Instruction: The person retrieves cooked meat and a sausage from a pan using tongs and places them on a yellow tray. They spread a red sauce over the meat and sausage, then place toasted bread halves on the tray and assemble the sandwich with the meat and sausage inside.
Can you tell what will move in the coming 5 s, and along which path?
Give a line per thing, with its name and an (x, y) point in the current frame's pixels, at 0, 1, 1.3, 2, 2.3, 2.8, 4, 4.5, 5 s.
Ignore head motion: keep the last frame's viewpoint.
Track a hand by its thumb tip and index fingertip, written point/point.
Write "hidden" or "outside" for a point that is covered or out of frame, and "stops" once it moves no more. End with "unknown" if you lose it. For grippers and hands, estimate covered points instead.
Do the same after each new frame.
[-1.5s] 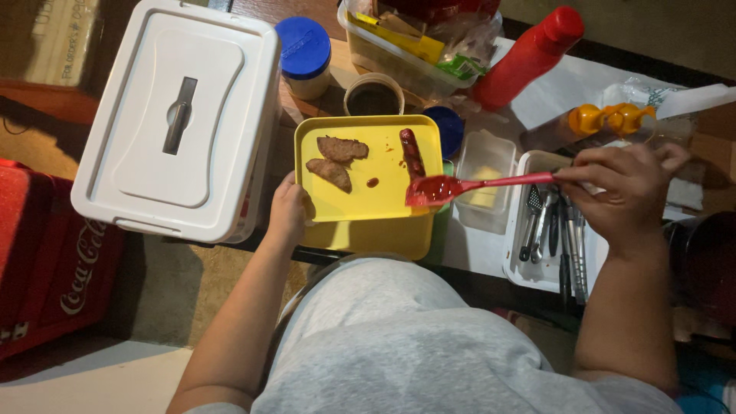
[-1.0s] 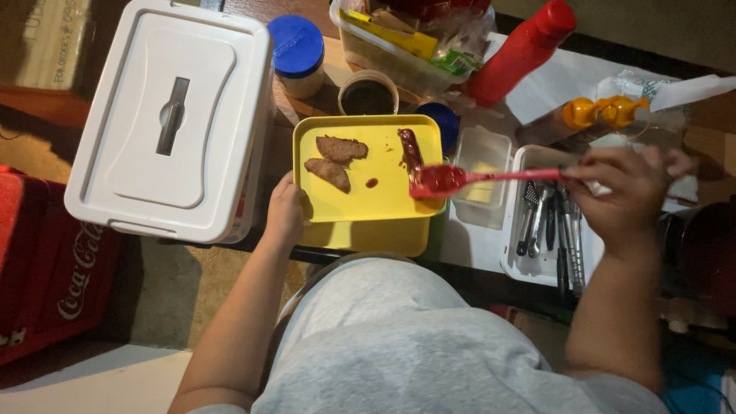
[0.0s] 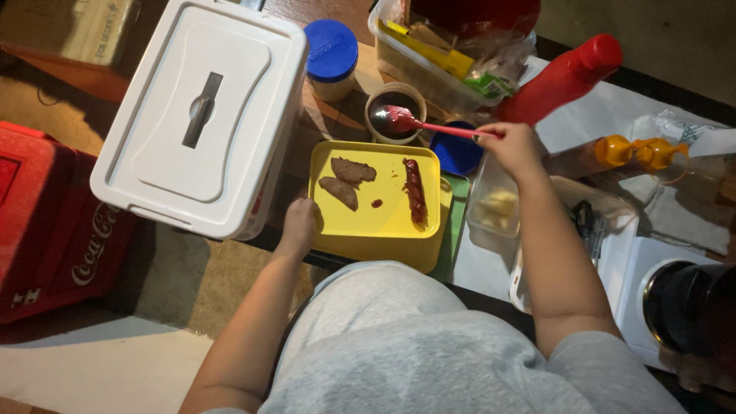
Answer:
small yellow tray: (375, 190) (396, 175) (400, 177) (411, 178) (407, 177) (405, 171) (412, 181) (415, 179) (418, 177)
red silicone spatula: (443, 129) (449, 151) (460, 151) (460, 157) (487, 180) (483, 165) (477, 177) (468, 205) (482, 219)
wide piece of cooked meat: (353, 171) (373, 152) (380, 153) (392, 154) (386, 152) (391, 149) (411, 152) (398, 179) (397, 175)
narrow piece of cooked meat: (339, 192) (361, 173) (362, 174) (372, 173) (366, 173) (366, 168) (364, 185) stops
sauce-covered sausage: (415, 191) (440, 182) (443, 184) (455, 191) (450, 192) (449, 183) (456, 194) (461, 190) (463, 186)
left hand: (311, 203)/(317, 210) (336, 176)/(345, 167) (337, 177)/(347, 167) (342, 177)/(354, 165) (338, 175)/(349, 168) (341, 171)/(351, 160) (347, 178)/(358, 171) (350, 172)/(362, 168) (350, 172)/(363, 169)
right hand: (479, 140)/(479, 133) (499, 167)/(496, 155) (508, 171)/(509, 155) (515, 180)/(521, 183) (539, 196)/(545, 200) (537, 202)/(543, 194) (527, 202)/(525, 192) (512, 243)/(518, 243) (518, 261)/(526, 265)

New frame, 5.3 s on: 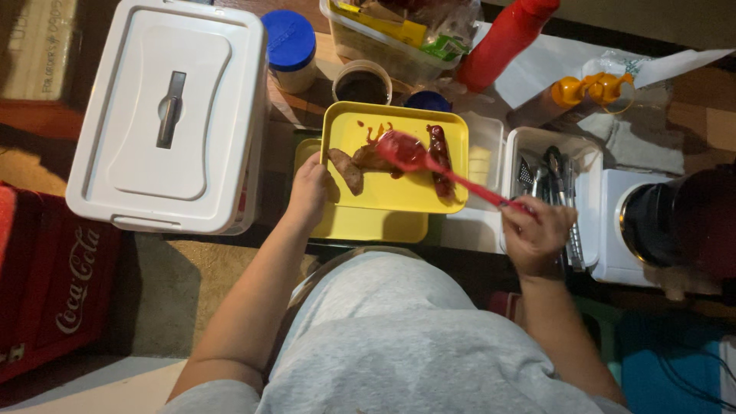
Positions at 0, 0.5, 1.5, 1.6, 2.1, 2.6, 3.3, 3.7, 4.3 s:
small yellow tray: (393, 158) (397, 157) (394, 152) (392, 151) (396, 148) (391, 149) (366, 146) (359, 172) (357, 157)
red silicone spatula: (458, 179) (449, 186) (406, 205) (404, 207) (441, 184) (441, 205) (444, 173) (410, 93) (419, 104)
wide piece of cooked meat: (371, 158) (384, 147) (382, 129) (381, 128) (382, 124) (376, 126) (350, 124) (346, 151) (343, 136)
narrow piece of cooked meat: (346, 170) (350, 170) (345, 183) (343, 182) (391, 154) (370, 153) (387, 169) (379, 194) (377, 180)
sauce-covered sausage: (440, 160) (444, 160) (437, 143) (436, 143) (439, 139) (433, 138) (405, 132) (397, 161) (395, 146)
left hand: (326, 163)/(339, 156) (329, 165)/(341, 155) (326, 169)/(340, 161) (325, 169)/(338, 160) (325, 164)/(342, 158) (321, 165)/(336, 158) (302, 170)/(317, 162) (294, 192)/(311, 185) (290, 179)/(305, 176)
right hand: (498, 207)/(503, 212) (498, 212)/(504, 209) (454, 232)/(449, 224) (453, 234)/(445, 227) (488, 230)/(490, 221) (487, 247)/(477, 223) (488, 208)/(482, 187) (446, 106)/(446, 97) (455, 115)/(449, 113)

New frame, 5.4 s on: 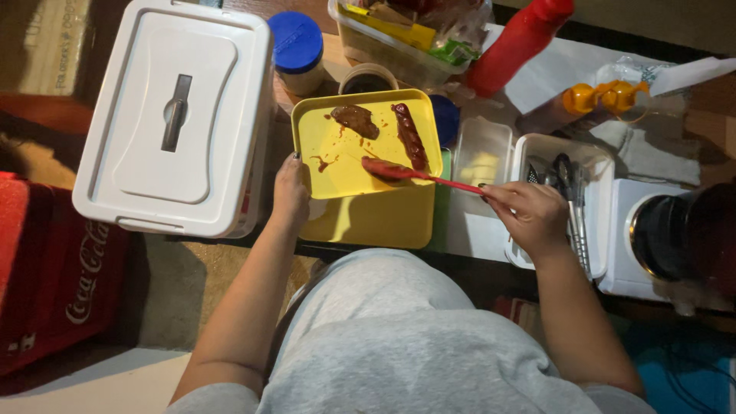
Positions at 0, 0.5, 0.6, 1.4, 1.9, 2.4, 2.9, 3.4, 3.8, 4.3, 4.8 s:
small yellow tray: (367, 144) (373, 149) (374, 148) (380, 148) (382, 148) (380, 156) (390, 181) (384, 215) (380, 214) (381, 210) (388, 219)
red silicone spatula: (437, 181) (447, 186) (442, 181) (446, 185) (445, 189) (453, 200) (441, 218) (433, 244) (423, 243) (429, 226) (550, 225)
wide piece of cooked meat: (355, 121) (363, 125) (364, 124) (370, 121) (371, 122) (370, 130) (379, 151) (377, 185) (372, 190) (373, 183) (382, 204)
narrow piece of cooked meat: (385, 171) (369, 179) (361, 173) (351, 172) (353, 171) (359, 179) (369, 200) (366, 227) (361, 228) (363, 223) (372, 237)
sauce-covered sausage: (411, 137) (418, 141) (419, 140) (427, 138) (427, 140) (425, 148) (433, 179) (424, 210) (415, 212) (422, 208) (427, 228)
left hand: (297, 157)/(313, 149) (304, 159)/(321, 154) (304, 158)/(321, 152) (308, 158)/(324, 152) (310, 157)/(327, 151) (307, 165)/(325, 156) (320, 183)/(335, 177) (322, 211)/(337, 208) (320, 216)/(330, 227) (333, 211)/(331, 201) (347, 234)/(334, 203)
right hand: (486, 200)/(486, 190) (494, 203)/(493, 197) (485, 199)/(484, 193) (492, 209)/(492, 199) (491, 219)/(492, 207) (501, 233)/(502, 219) (478, 260)/(478, 241) (471, 278)/(469, 260) (461, 275)/(459, 258) (465, 268)/(464, 252) (544, 264)/(543, 255)

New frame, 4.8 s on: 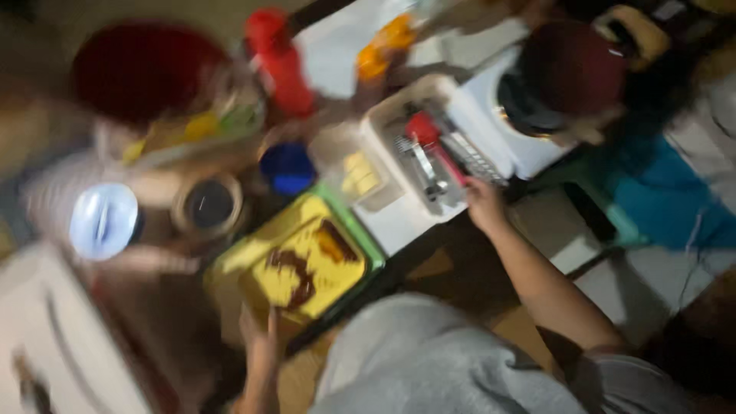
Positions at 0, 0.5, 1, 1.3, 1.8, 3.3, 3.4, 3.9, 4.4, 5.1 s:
red silicone spatula: (443, 153) (452, 168) stops
split hot dog bun: hidden (725, 43) (686, 52) (686, 47) (703, 57) (703, 57) hidden hidden hidden hidden
blue jar lid: (287, 168) (287, 168) (287, 168) (287, 168) (287, 168) (287, 168) (287, 168) (287, 168) (297, 182) (227, 211)
jar of dark sauce: (209, 207) (209, 207) (209, 207) (209, 207) (209, 207) (209, 207) (209, 207) (209, 207) (209, 207) (235, 228)
left hand: (280, 305)/(252, 288) (391, 232)/(353, 198) (560, 166)/(508, 140) (549, 179)/(508, 151) (544, 186)/(508, 164) (311, 306)/(259, 300) (281, 299)/(229, 289) (256, 264)/(219, 247) (249, 239)/(227, 224) (238, 242)/(232, 224)
right hand: (467, 186)/(462, 178) outside (677, 75)/(676, 61) (696, 52)/(696, 47) (730, 43)/(723, 39) (605, 70)/(606, 40) (567, 101)/(564, 67) (323, 132)/(326, 126) (305, 164)/(299, 149) (256, 236)/(238, 226)

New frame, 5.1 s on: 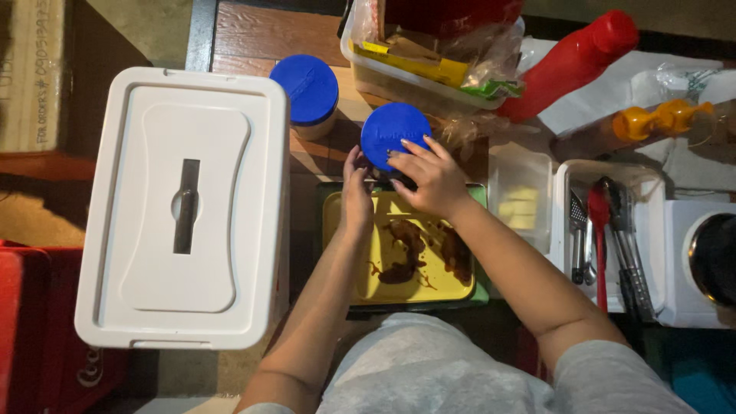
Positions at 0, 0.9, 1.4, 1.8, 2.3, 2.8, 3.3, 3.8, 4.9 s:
blue jar lid: (396, 137) (383, 136) (383, 137) (391, 124) (392, 120) (386, 135) (390, 128) (392, 126) (408, 112)
jar of dark sauce: (389, 159) (380, 155) (380, 158) (388, 147) (386, 145) (382, 154) (386, 150) (389, 147) (403, 134)
mayonnaise jar with blue lid: (306, 98) (306, 98) (306, 98) (306, 98) (306, 98) (306, 98) (306, 98) (306, 98) (306, 114)
left hand: (361, 169)/(358, 146) (362, 176)/(360, 149) (363, 181)/(358, 154) (389, 173)/(356, 131) (403, 162)/(365, 112) (398, 165)/(369, 114) (401, 164)/(365, 112) (402, 162)/(370, 112) (358, 187)/(324, 170)
right hand: (392, 179)/(389, 158) (374, 172)/(359, 117) (377, 178)/(356, 121) (367, 157)/(375, 97) (368, 148)/(377, 94) (400, 166)/(356, 124) (390, 165)/(359, 110) (395, 163)/(362, 104) (314, 149)/(276, 90)

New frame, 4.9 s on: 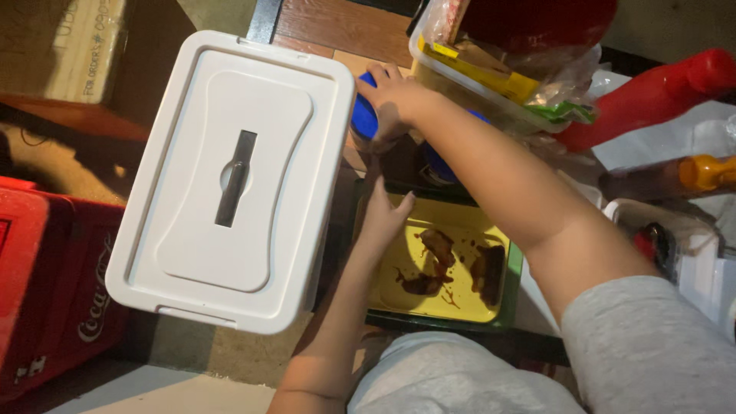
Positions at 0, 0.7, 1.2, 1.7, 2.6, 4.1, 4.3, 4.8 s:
small yellow tray: (446, 269) (446, 269) (446, 269) (446, 269) (421, 245) (562, 240) (708, 298) outside
wide piece of cooked meat: (438, 246) (438, 246) (438, 246) (438, 246) (438, 246) (550, 209) (677, 261) outside
narrow piece of cooked meat: (421, 284) (421, 284) (421, 284) (421, 284) (421, 284) (533, 245) (673, 304) outside
sauce-covered sausage: (492, 275) (492, 275) (492, 275) (492, 275) (492, 275) (579, 242) (691, 286) outside
mayonnaise jar with blue lid: (375, 113) (443, 106) (443, 106) (443, 106) (443, 106) hidden hidden hidden
left hand: (410, 196)/(377, 172) (407, 262)/(409, 218) (482, 255)/(492, 207) (432, 301)/(391, 277) (354, 242)/(347, 234) (499, 224)/(506, 202) (640, 303)/(628, 267) outside
right hand: (378, 150)/(351, 83) (546, 338)/(570, 314) (628, 394)/(656, 378) outside (492, 303)/(490, 280) outside outside outside

